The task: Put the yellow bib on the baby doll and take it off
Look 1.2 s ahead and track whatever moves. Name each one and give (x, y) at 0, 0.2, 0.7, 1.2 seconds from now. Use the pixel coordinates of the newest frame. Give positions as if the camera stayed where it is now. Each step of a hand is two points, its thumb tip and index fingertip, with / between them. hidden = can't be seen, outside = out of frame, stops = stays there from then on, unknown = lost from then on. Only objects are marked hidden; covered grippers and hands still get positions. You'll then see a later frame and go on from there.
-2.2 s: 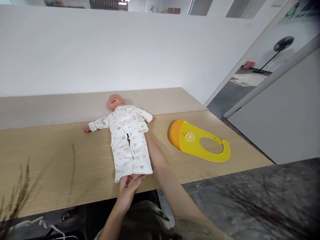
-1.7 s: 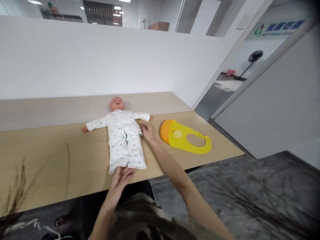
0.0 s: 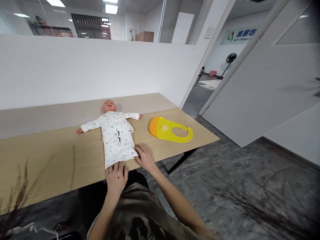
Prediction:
right hand: (135, 155)/(133, 148) (135, 155)/(132, 149) (130, 157)/(126, 150) (135, 138)/(137, 131)

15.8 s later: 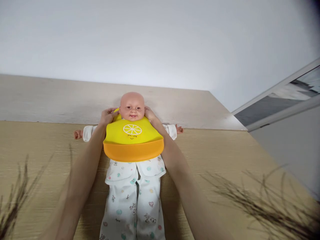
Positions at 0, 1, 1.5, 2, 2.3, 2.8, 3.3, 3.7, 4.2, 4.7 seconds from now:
left hand: (124, 110)/(118, 111) (123, 114)/(119, 116) (121, 111)/(118, 114) (119, 109)/(120, 110) (117, 108)/(119, 110) (121, 111)/(118, 115) (122, 116)/(117, 118) (121, 112)/(115, 117) (118, 112)/(115, 115) (117, 113)/(116, 114)

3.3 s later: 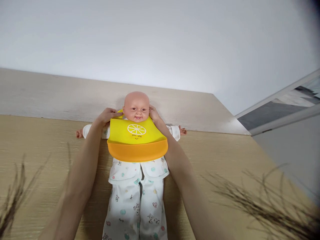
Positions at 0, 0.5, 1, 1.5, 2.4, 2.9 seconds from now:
left hand: (125, 115)/(120, 117) (125, 112)/(118, 116) (122, 111)/(118, 114) (121, 112)/(119, 113) (124, 109)/(124, 108) (122, 109)/(121, 108)

